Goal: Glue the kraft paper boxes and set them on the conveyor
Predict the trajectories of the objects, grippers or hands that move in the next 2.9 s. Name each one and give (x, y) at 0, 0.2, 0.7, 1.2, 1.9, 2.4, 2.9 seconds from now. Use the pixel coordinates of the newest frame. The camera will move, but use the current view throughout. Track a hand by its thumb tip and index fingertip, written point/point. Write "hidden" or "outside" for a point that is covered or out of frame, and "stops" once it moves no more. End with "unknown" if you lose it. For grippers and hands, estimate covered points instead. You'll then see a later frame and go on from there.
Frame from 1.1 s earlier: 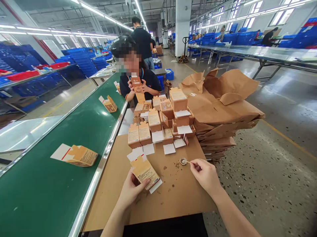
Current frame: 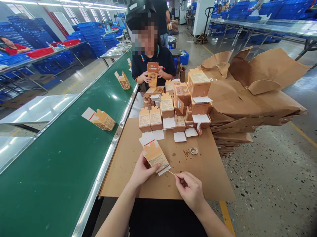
cotton swab: (172, 174) (183, 179) (182, 178) (177, 176) (194, 167) (207, 160) (199, 152)
kraft paper box: (156, 155) (159, 162) (109, 166) (57, 170) (67, 144) stops
kraft paper box: (153, 74) (153, 74) (153, 74) (153, 74) (153, 74) (125, 120) (151, 152)
left hand: (161, 165)/(154, 154) (164, 173)/(155, 160) unknown
right hand: (178, 176)/(174, 182) (189, 181)/(186, 187) (189, 182)/(187, 186) (184, 181)/(183, 183) unknown

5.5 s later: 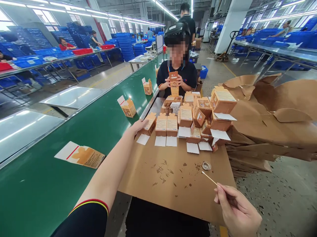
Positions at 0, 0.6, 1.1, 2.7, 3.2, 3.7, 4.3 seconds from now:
cotton swab: (210, 179) (211, 169) (179, 184) hidden hidden hidden (211, 168)
kraft paper box: (149, 123) (161, 160) (166, 159) (79, 165) (95, 148) stops
kraft paper box: (174, 82) (174, 82) (174, 82) (174, 82) (149, 118) (127, 138) (165, 157)
left hand: (150, 119)/(146, 120) (163, 163)/(158, 154) (172, 164)/(162, 154) (86, 175)/(58, 180) (148, 117)/(144, 116) (143, 146)/(139, 136) (166, 165)/(160, 152)
right hand: (217, 188)/(215, 188) (217, 171)/(214, 175) (183, 185)/(179, 191) unknown

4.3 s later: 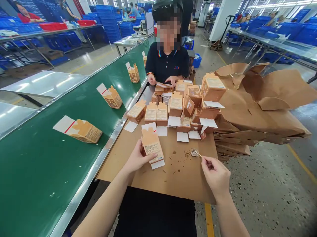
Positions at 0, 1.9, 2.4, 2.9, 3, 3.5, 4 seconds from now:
cotton swab: (199, 155) hidden hidden hidden (210, 163) (200, 157) (169, 171)
kraft paper box: (153, 146) hidden (104, 93) stops
kraft paper box: (137, 112) (137, 112) (137, 112) (126, 115) (118, 122) (156, 146) (158, 146)

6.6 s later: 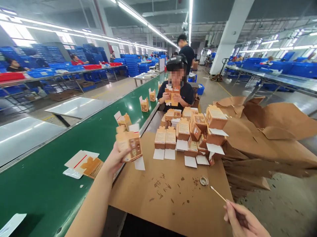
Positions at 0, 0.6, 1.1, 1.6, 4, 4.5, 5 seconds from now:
cotton swab: (219, 194) (209, 184) (174, 204) (192, 207) hidden (209, 185) (181, 194)
kraft paper box: (129, 145) (165, 176) (164, 174) (164, 182) (123, 130) stops
kraft paper box: hidden hidden hidden hidden (145, 134) (157, 168) (159, 169)
left hand: (135, 148)/(130, 140) (167, 181)/(159, 166) (168, 180)/(162, 170) (171, 199)/(162, 178) (147, 137)/(142, 133) (152, 177)/(149, 168) (159, 177)/(155, 168)
right hand: (225, 201)/(223, 204) (213, 186)/(210, 191) (177, 204)/(173, 212) (199, 212)/(196, 218) unknown

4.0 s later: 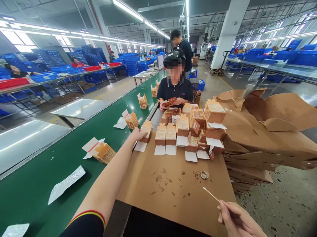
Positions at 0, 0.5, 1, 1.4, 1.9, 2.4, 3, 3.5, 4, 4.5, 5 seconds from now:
cotton swab: hidden (210, 178) (182, 187) (170, 190) (193, 194) (190, 192) (184, 187) (203, 190) (223, 193) (209, 175) (172, 189)
kraft paper box: (145, 131) (155, 163) (158, 164) (158, 165) (161, 174) (82, 175) (87, 167) (134, 119) stops
kraft paper box: hidden hidden (171, 96) (171, 96) (171, 96) (171, 96) (171, 96) (171, 96) (145, 130) (160, 161) (160, 161)
left hand: (148, 134)/(143, 131) (154, 172)/(151, 163) (160, 172)/(157, 163) (161, 175)/(157, 164) (164, 191)/(162, 173) (103, 177)/(87, 175) (104, 171)/(87, 166) (123, 143)/(119, 140) (147, 132)/(144, 133) (164, 170)/(158, 162) (166, 169)/(159, 161)

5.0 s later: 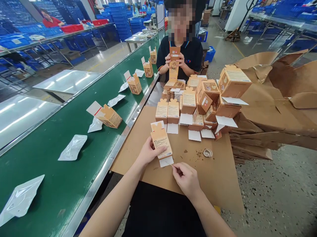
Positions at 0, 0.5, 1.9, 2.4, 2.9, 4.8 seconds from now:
cotton swab: (173, 166) (196, 170) (213, 168) (213, 156) (192, 164) (191, 169)
kraft paper box: (161, 142) (166, 154) (84, 141) stops
kraft paper box: (174, 61) (174, 61) (174, 61) (174, 96) (173, 144) (69, 156)
left hand: (168, 148)/(160, 140) (170, 165)/(160, 153) (143, 109)/(134, 104) unknown
right hand: (174, 165)/(171, 171) (203, 175)/(200, 178) (220, 175)/(219, 177) (219, 159)/(214, 162) (201, 168)/(197, 170) (197, 175)/(197, 176)

